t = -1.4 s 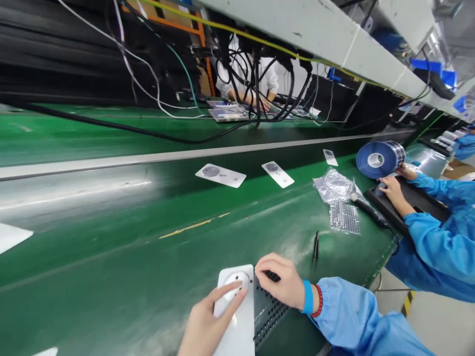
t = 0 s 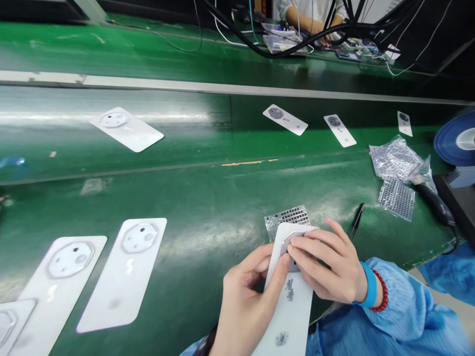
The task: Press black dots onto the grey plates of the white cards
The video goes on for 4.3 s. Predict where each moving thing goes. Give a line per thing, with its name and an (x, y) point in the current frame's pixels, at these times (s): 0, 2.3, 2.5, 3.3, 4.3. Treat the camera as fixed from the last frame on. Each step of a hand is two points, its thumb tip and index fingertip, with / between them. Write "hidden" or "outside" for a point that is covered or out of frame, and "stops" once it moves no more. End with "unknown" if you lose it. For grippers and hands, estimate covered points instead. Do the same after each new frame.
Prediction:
white card with grey plate: (288, 292) (247, 129) (246, 131) (270, 125) (270, 125)
white card with grey plate: (286, 120) (286, 120) (322, 103) (288, 180) (284, 248)
clear sheet of black dots: (288, 222) (288, 222) (288, 222) (288, 222) (293, 246)
left hand: (292, 258)/(294, 250) (241, 103)/(235, 102) (245, 112)/(237, 103) (268, 181)/(260, 169) (283, 238)/(286, 234)
right hand: (305, 264)/(286, 255) (315, 142)/(316, 133) (313, 130)/(316, 123) (299, 218)/(305, 187) (294, 240)/(284, 238)

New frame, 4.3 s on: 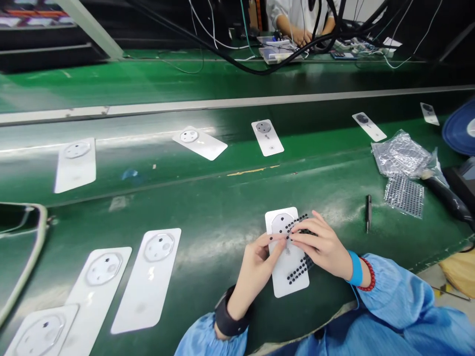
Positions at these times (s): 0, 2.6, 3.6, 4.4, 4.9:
white card with grey plate: (286, 252) (302, 258) (286, 251) (290, 255) (280, 257)
clear sheet of black dots: (298, 249) (322, 233) (301, 254) (307, 263) (311, 264)
right hand: (298, 243)/(289, 242) (312, 250)/(300, 234) (304, 246)/(297, 235) (301, 242)/(296, 244) (301, 236)/(296, 239)

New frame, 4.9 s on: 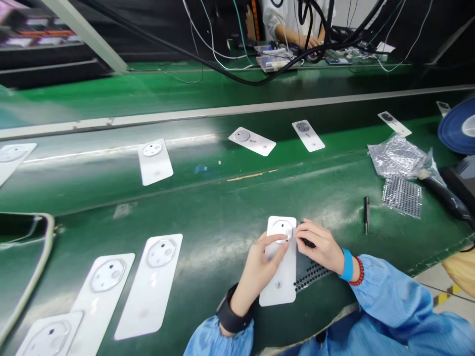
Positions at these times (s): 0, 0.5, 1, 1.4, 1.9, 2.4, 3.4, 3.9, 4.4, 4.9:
white card with grey plate: (279, 260) (275, 261) (238, 258) (286, 298) (287, 302) (288, 306) (317, 266) (375, 240) (353, 168) (363, 168)
white card with grey plate: (252, 141) (252, 141) (252, 141) (252, 141) (252, 141) (252, 141) (252, 141) (252, 141) (252, 141) (317, 125)
clear sheet of black dots: (310, 267) (310, 269) (301, 261) (302, 255) (302, 248) (302, 242) stops
left hand: (285, 243)/(288, 239) (286, 245)/(288, 246) (241, 242)/(231, 225) (290, 265)/(288, 245) (290, 271)/(291, 252) (290, 271)/(290, 273) (305, 240)/(289, 233) (356, 214)/(333, 208) unknown
right hand: (299, 239)/(294, 242) (297, 239)/(292, 242) (302, 235)/(296, 238) (303, 266)/(292, 266) (306, 274)/(286, 267) (313, 260)/(302, 247) (306, 244)/(315, 206) (352, 216)/(344, 197) (348, 148)/(348, 145) (334, 194)/(332, 184)

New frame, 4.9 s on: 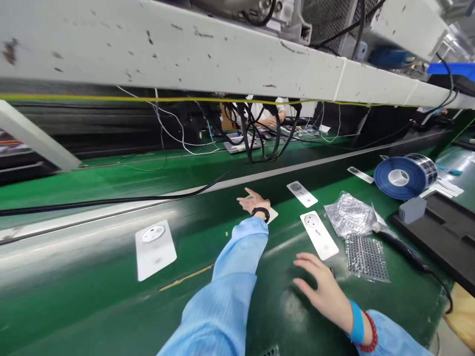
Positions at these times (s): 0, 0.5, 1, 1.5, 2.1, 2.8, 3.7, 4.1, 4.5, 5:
white card with grey plate: (302, 194) (304, 191) (312, 188) (319, 227) (317, 233) stops
white card with grey plate: (263, 211) (251, 201) (257, 205) (234, 197) outside outside outside outside outside outside
clear sheet of black dots: (270, 352) (270, 352) (270, 352) (270, 352) outside outside outside outside stops
left hand: (264, 198)/(249, 191) (259, 194)/(250, 192) (257, 198)/(250, 195) (227, 196)/(228, 198) outside outside outside outside outside outside
right hand: (300, 275)/(295, 262) (308, 198)/(311, 193) (316, 191)/(317, 189) (327, 234)/(330, 233) outside outside outside outside outside outside

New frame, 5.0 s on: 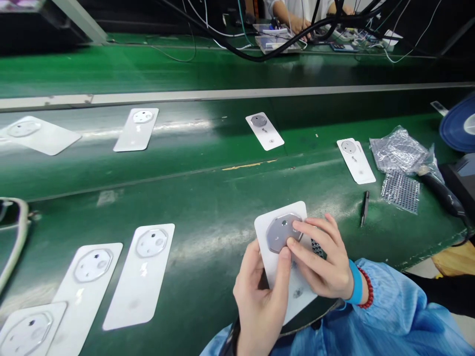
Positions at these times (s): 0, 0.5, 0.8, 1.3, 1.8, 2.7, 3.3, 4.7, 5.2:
white card with grey plate: (288, 260) (291, 265) (291, 262) (229, 256) (267, 247) (260, 247) (253, 246) (298, 274) (302, 278)
clear sheet of black dots: (315, 247) (315, 247) (315, 247) (315, 247) (304, 243) (311, 253) (310, 253) (345, 271) (345, 271)
left hand: (287, 250)/(281, 241) (294, 249)/(279, 248) (294, 248)/(282, 245) (235, 236)/(222, 233) (264, 232)/(271, 228) unknown
right hand: (304, 255)/(284, 245) (309, 245)/(311, 210) (310, 242)/(312, 211) (307, 233)/(303, 213) (311, 232)/(304, 230) (292, 237)/(293, 242) (314, 229)/(307, 231) (331, 234)/(320, 221) (327, 234)/(314, 224)

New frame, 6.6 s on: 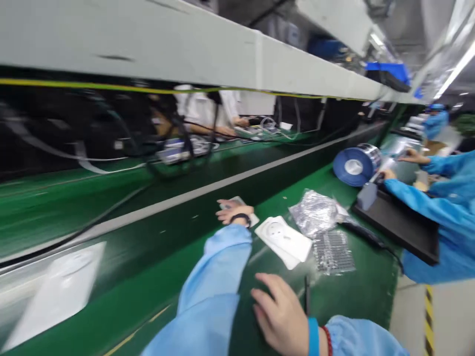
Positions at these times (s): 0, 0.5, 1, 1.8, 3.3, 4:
right hand: (262, 308)/(252, 297) (256, 303)/(252, 292) outside outside outside outside

